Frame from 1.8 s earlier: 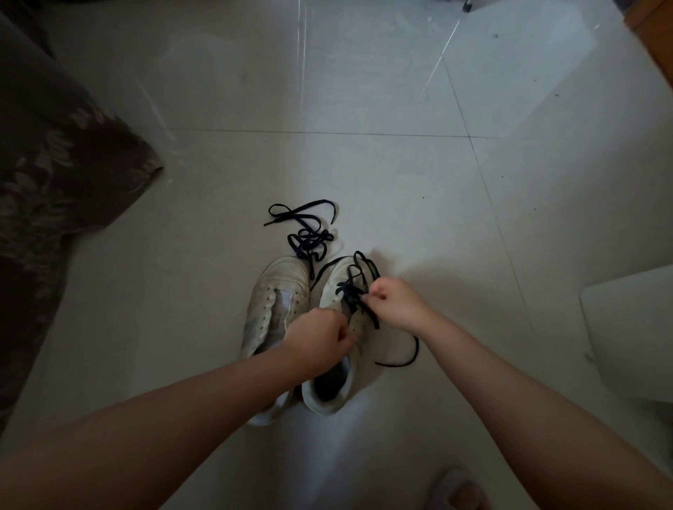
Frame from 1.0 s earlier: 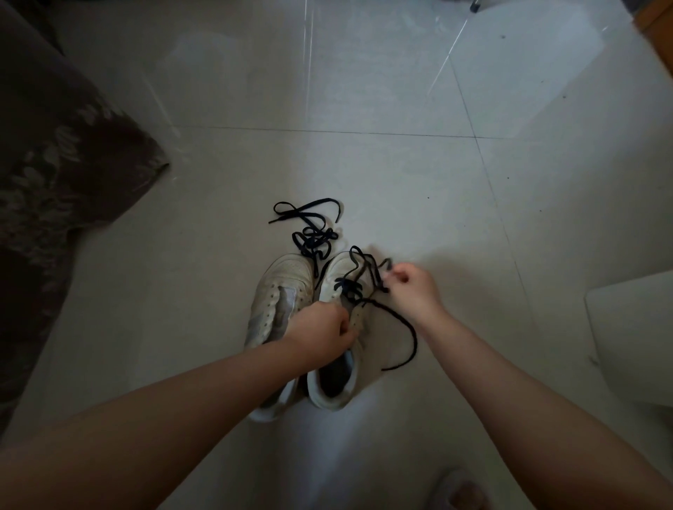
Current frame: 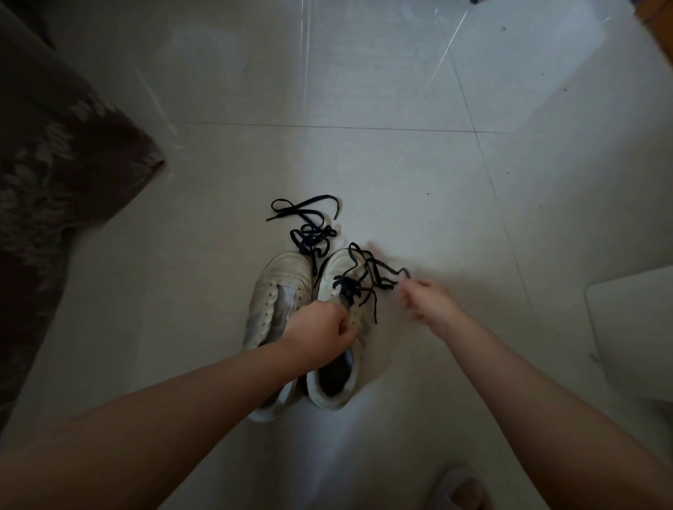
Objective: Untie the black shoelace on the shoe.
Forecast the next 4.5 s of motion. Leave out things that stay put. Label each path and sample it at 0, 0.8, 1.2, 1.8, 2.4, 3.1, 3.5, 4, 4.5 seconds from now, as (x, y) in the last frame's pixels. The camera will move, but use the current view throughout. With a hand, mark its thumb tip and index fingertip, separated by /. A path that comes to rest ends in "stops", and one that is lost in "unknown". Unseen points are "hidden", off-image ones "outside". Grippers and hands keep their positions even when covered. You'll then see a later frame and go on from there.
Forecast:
black shoelace: (368, 276) (370, 274) (360, 273) (373, 277) (348, 278) (382, 323) (380, 320) (363, 315) (349, 284)
left hand: (355, 320)/(338, 333) (355, 318)/(337, 329) (352, 319)/(335, 330) (356, 322)/(338, 332) (329, 303)/(321, 294) (336, 302)/(324, 293) (323, 303)/(316, 297) (323, 308)/(314, 297) (319, 309)/(315, 303)
right hand: (398, 278)/(398, 292) (412, 266)/(409, 275) (356, 287)/(366, 299) (429, 270)/(430, 285) (346, 282)/(343, 276) (343, 287)/(338, 284) (343, 265)/(340, 264) (323, 276)/(305, 271) (362, 254)/(367, 239)

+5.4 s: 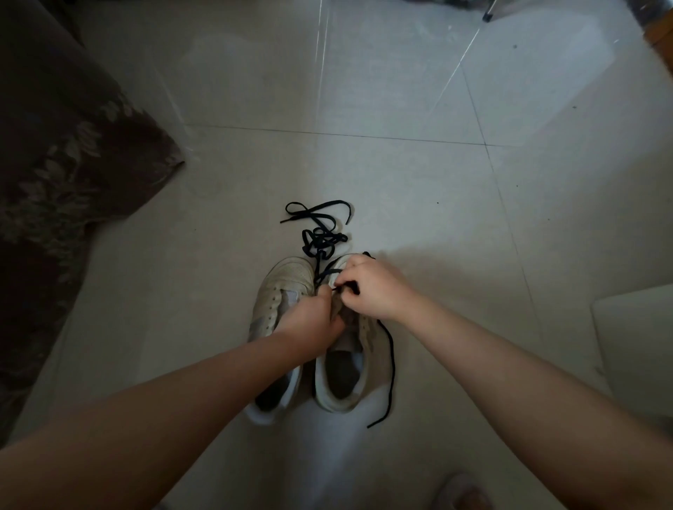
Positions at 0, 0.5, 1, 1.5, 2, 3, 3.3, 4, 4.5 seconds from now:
black shoelace: (353, 286) (362, 280) (354, 286) (350, 273) (363, 278) (369, 267) stops
left hand: (341, 310)/(330, 301) (333, 312)/(327, 299) (333, 312)/(327, 301) (339, 316)/(330, 297) (338, 314)/(331, 305) (378, 324)/(351, 328) (372, 323)/(359, 325) (363, 322)/(351, 332) (361, 323)/(348, 332)
right hand: (343, 285)/(330, 279) (377, 230)/(390, 222) (363, 254)/(351, 250) (349, 280)/(332, 280) (375, 249)/(360, 234) (372, 302)/(369, 303) (368, 299)/(367, 302) (363, 299)/(369, 302) (399, 261)/(395, 266)

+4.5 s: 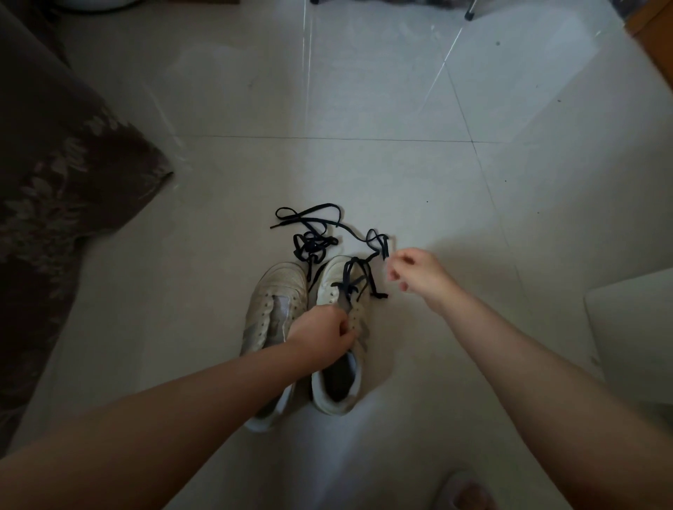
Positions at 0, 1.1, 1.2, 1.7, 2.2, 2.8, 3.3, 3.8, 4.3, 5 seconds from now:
black shoelace: (363, 269) (368, 263) (367, 263) (366, 266) (374, 263) (367, 263) (367, 270) (374, 273) (369, 273) (376, 277)
white sneaker: (340, 335) (348, 323) (346, 327) (344, 330) (343, 332) (343, 331) (342, 332) (342, 333) stops
right hand: (389, 261)/(386, 266) (388, 271)/(384, 274) (388, 264)/(379, 276) (358, 293)/(366, 293) (406, 249)/(404, 250) (372, 262)/(374, 270) (360, 298)/(364, 301) (392, 277)/(393, 282) (356, 297)/(357, 302) (361, 297)/(369, 306)

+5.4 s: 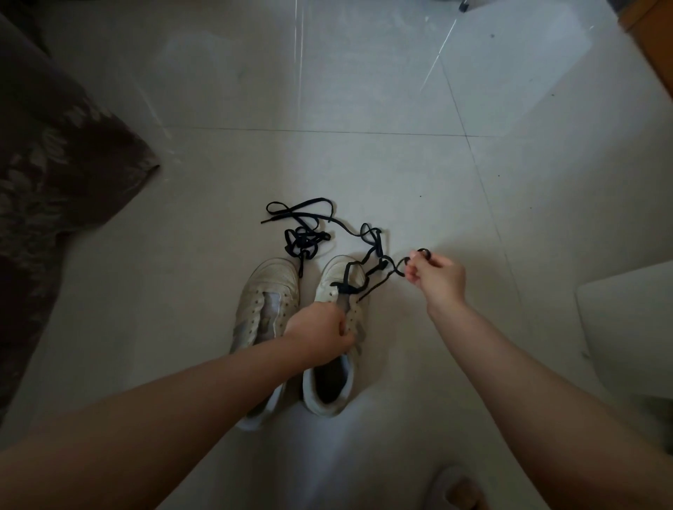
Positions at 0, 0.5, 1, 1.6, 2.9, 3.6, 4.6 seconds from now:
black shoelace: (376, 264) (369, 276) (373, 249) (371, 283) (374, 310) (380, 316) (372, 250)
left hand: (349, 329)/(336, 339) (343, 313)/(328, 305) (338, 311)/(325, 308) (329, 308)/(329, 299) (331, 308)/(332, 304) (333, 308)/(335, 295) (330, 314)/(334, 304)
right hand: (413, 253)/(416, 258) (364, 303)/(390, 315) (334, 278)/(335, 279) (358, 266)/(357, 277) (339, 279)/(338, 276) (334, 288)/(354, 283) (331, 286)/(342, 274)

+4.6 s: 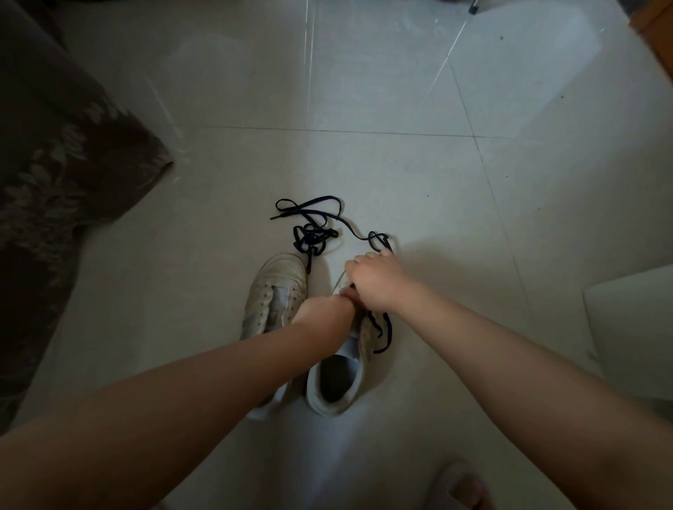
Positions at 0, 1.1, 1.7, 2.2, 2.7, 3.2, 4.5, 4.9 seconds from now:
black shoelace: (380, 247) (371, 287) (366, 263) (385, 248) (376, 267) (385, 260) (386, 266) (385, 272)
left hand: (337, 309)/(341, 300) (338, 309)/(345, 301) (337, 294)/(341, 291) (342, 297)/(342, 292) (337, 302)/(335, 305) (374, 322)/(345, 328) (356, 298)/(342, 307) (356, 300)/(342, 305)
right hand: (338, 282)/(349, 270) (351, 252)/(364, 272) (354, 210)/(364, 236) (348, 282)/(319, 278) (351, 220)/(365, 243) (365, 295)/(386, 307) (361, 292)/(358, 296) (449, 261)/(449, 265)

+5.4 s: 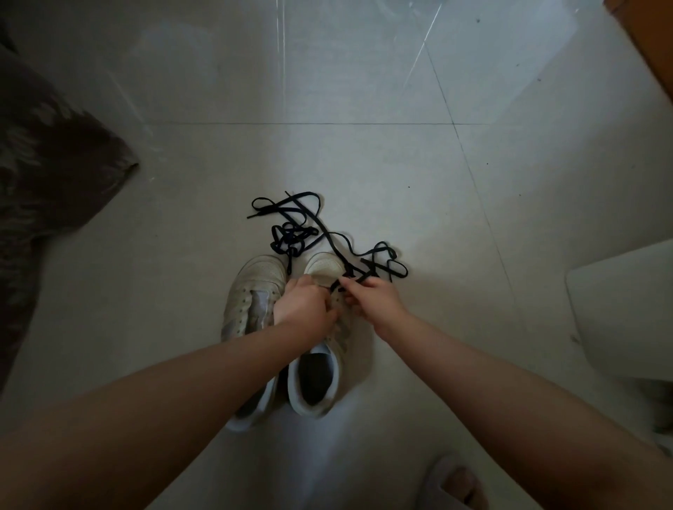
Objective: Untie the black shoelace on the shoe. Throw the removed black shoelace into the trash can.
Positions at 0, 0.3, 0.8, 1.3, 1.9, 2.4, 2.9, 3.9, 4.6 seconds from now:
black shoelace: (365, 263) (377, 267) (375, 262) (388, 268) (385, 272) (384, 268) (375, 237) hidden hidden
black shoelace: (291, 226) (291, 226) (291, 226) (291, 226) (291, 226) (295, 217) (331, 227) outside hidden
left hand: (339, 303)/(327, 304) (342, 303)/(328, 307) (339, 305)/(326, 307) (342, 308)/(327, 314) (336, 310)/(322, 318) (307, 249)/(281, 206) (367, 215)/(366, 234) outside unknown
right hand: (338, 278)/(341, 286) (415, 259)/(423, 272) (337, 277)/(343, 291) (391, 270)/(390, 289) (423, 269)/(419, 278) (400, 259)/(435, 263) (375, 221)/(359, 227) outside unknown

